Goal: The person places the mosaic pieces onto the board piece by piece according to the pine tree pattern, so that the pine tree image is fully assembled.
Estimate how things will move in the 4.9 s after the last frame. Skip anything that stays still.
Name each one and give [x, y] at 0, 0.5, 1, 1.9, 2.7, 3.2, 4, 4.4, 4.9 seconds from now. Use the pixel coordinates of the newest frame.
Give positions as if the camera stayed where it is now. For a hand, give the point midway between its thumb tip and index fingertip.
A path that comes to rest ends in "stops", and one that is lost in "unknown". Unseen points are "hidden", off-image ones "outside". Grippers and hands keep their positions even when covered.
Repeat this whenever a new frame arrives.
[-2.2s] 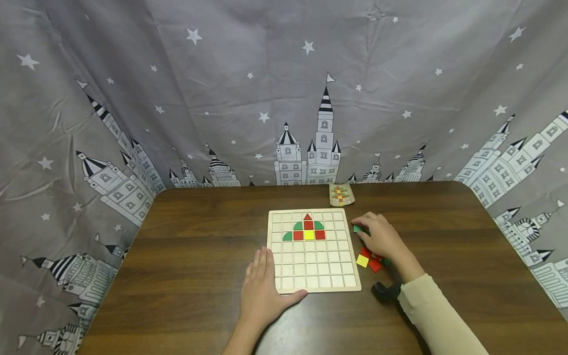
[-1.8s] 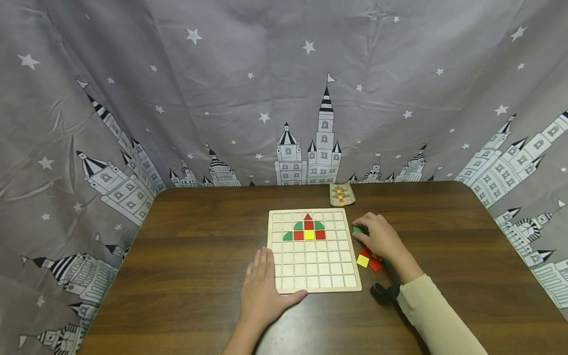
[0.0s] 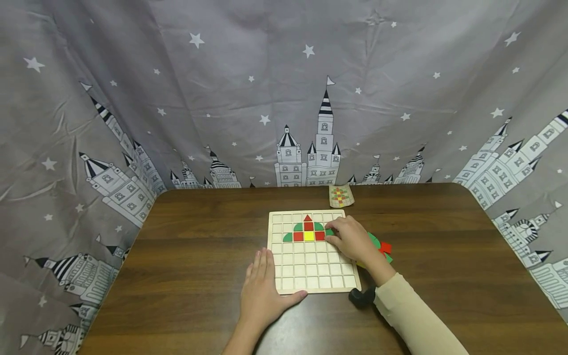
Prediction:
right hand: [314, 233] [314, 234] [314, 234] [315, 235] [315, 237] [333, 226] [378, 236] [378, 244] [378, 244]

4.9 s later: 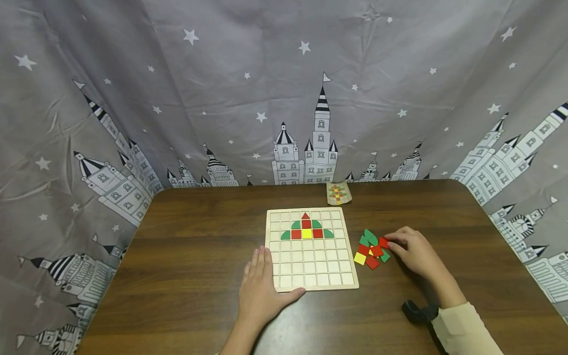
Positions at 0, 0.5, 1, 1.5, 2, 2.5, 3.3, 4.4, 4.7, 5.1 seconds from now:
green quarter-circle tile: [372, 238] [370, 235] [366, 233] [365, 231] [363, 230] [361, 231] [320, 234] [296, 245] stops
right hand: [375, 241] [364, 235] [356, 232] [352, 230] [351, 230] [349, 231] [308, 236] [286, 245] stops

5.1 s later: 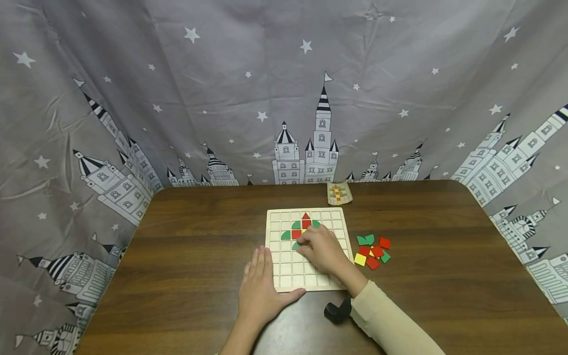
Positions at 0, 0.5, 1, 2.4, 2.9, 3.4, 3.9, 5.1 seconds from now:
red square tile: [384, 244] [384, 244] [384, 244] [391, 245] [375, 237] [337, 229] [310, 242] [308, 244]
right hand: [286, 246] [286, 248] [326, 238] [377, 246] [362, 238] [323, 233] [298, 242] [294, 245]

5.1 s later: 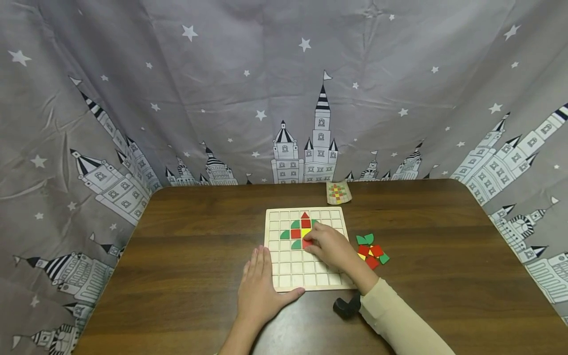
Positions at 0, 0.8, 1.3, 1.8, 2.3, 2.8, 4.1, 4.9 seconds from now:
green quarter-circle tile: [369, 239] [369, 239] [369, 239] [369, 239] [378, 235] [381, 236] [365, 230] [321, 240]
right hand: [293, 244] [293, 246] [323, 234] [361, 232] [364, 231] [365, 235] [349, 230] [305, 243]

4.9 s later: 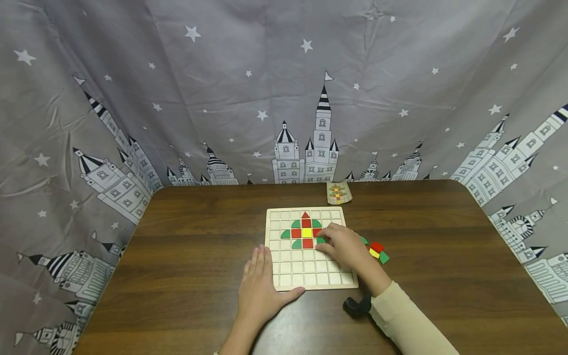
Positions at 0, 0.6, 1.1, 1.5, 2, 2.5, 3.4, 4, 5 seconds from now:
right hand: [305, 242] [303, 244] [303, 244] [305, 245] [305, 246] [309, 249] [325, 244] [349, 235] [350, 236]

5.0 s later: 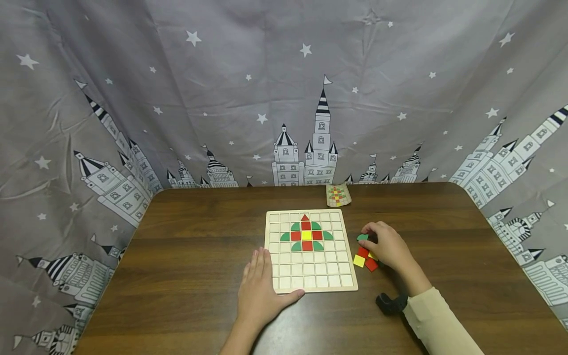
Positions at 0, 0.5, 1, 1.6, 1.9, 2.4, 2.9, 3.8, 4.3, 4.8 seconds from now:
green quarter-circle tile: [362, 238] [361, 237] [343, 237] [297, 252] [289, 259] [286, 261] [285, 263] [284, 264] [284, 260] [285, 259]
right hand: [350, 238] [349, 237] [330, 237] [285, 253] [276, 260] [274, 261] [272, 262] [272, 265] [273, 261] [272, 257]

